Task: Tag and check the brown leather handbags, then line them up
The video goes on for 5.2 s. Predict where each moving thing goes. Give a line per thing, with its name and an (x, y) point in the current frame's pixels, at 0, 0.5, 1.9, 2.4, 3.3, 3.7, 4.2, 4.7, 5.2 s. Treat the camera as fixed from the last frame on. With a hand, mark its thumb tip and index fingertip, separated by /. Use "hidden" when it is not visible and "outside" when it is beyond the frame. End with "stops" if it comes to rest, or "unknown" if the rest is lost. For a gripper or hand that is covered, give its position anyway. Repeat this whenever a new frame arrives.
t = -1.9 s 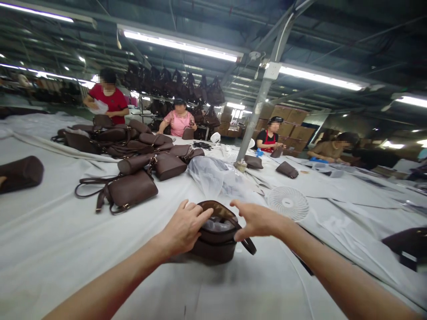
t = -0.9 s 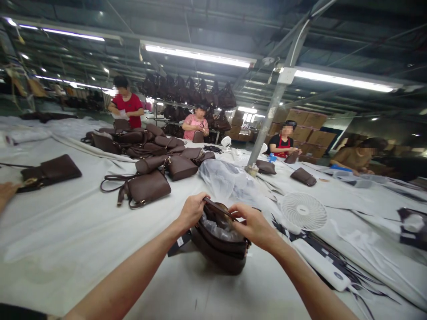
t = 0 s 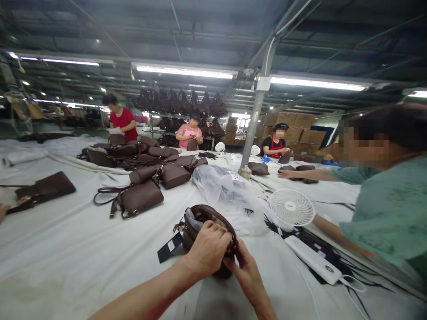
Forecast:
brown leather handbag: (209, 238) (204, 247) (224, 274) (217, 273) (232, 281) (237, 273) (237, 283) (233, 274) (231, 258)
left hand: (228, 249)/(230, 244) (229, 256)/(225, 260) (220, 242)/(216, 243) (204, 256)/(211, 250) (231, 283)/(236, 289) (233, 274)/(240, 258) (241, 257)/(239, 263) (238, 289)/(235, 252) (239, 283)/(226, 242)
right hand: (225, 258)/(225, 236) (215, 260)/(222, 242) unknown

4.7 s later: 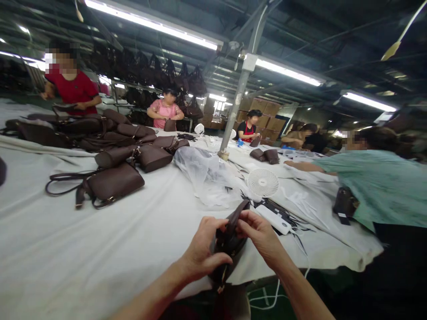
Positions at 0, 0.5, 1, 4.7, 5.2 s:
brown leather handbag: (228, 244) (218, 231) (205, 245) hidden hidden
brown leather handbag: (114, 183) (114, 183) (114, 183) (127, 190) (128, 197)
left hand: (232, 256)/(230, 227) (231, 250)/(220, 219) (220, 250)/(222, 232) (120, 197)/(110, 194) (138, 299)/(147, 290)
right hand: (235, 219)/(235, 221) (228, 224)/(229, 225) (216, 228)/(222, 233) unknown

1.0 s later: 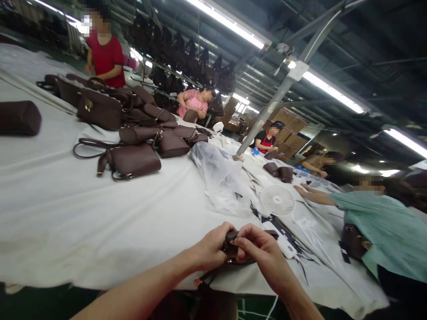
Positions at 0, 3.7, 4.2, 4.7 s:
brown leather handbag: (134, 160) (146, 172) (151, 180) (145, 182)
left hand: (235, 259)/(239, 242) (138, 176)/(129, 170) (144, 279)/(153, 273) unknown

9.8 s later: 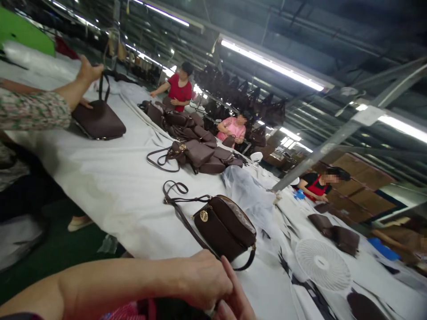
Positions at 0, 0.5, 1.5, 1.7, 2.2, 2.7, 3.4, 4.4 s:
brown leather handbag: (225, 228) (221, 228) (225, 233) (225, 234) (223, 236) (225, 234) (228, 237) (230, 238)
left hand: (214, 303)/(211, 306) (201, 210)/(201, 215) (213, 195)/(212, 199) (212, 192)/(211, 198) (211, 193)/(209, 200) (212, 202)/(212, 197) (215, 202)/(215, 198) (215, 202)/(217, 199)
right hand: (217, 301)/(219, 261) (219, 222)/(220, 227) (215, 196)/(218, 201) (215, 196)/(218, 201) (214, 197)/(218, 202) (216, 196)/(218, 202) (218, 197)/(219, 202) (217, 198)/(214, 195)

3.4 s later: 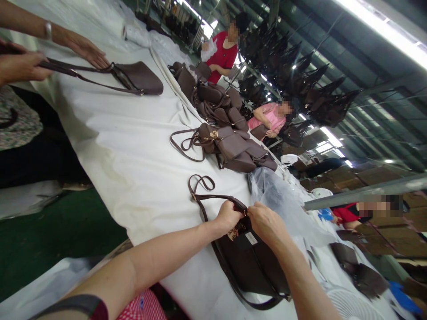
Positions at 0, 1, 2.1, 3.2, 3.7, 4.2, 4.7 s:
black hang tag with string: (247, 239) (245, 238) (247, 235) (257, 242) hidden hidden hidden
left hand: (244, 217)/(246, 212) (244, 216)/(247, 212) (240, 216)/(240, 214) (244, 212)/(245, 212) (250, 210)/(245, 208) (255, 211)/(250, 207) (255, 210)/(249, 207)
right hand: (251, 213)/(250, 219) (250, 214)/(246, 208) (246, 213)/(242, 216) (249, 212)/(244, 215) (248, 208)/(244, 208) (248, 207)/(246, 206) (250, 208)/(247, 206)

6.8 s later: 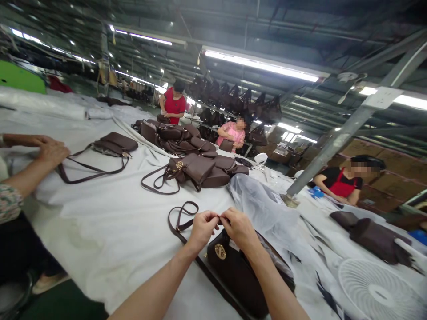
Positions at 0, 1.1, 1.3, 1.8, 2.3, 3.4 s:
brown leather handbag: (246, 274) (241, 275) (239, 273) (236, 270) (219, 270) (219, 270)
black hang tag with string: (233, 245) (231, 250) (228, 256) (238, 255) (238, 218) (206, 216)
left hand: (218, 220)/(220, 220) (217, 225)/(217, 221) (216, 222)/(215, 219) (215, 228)/(214, 228) (215, 232)/(213, 235) (199, 212)/(200, 216)
right hand: (222, 217)/(221, 223) (230, 222)/(225, 225) (245, 257)/(223, 248) (235, 246)/(225, 247) (223, 219)/(224, 223) (214, 217)/(212, 220)

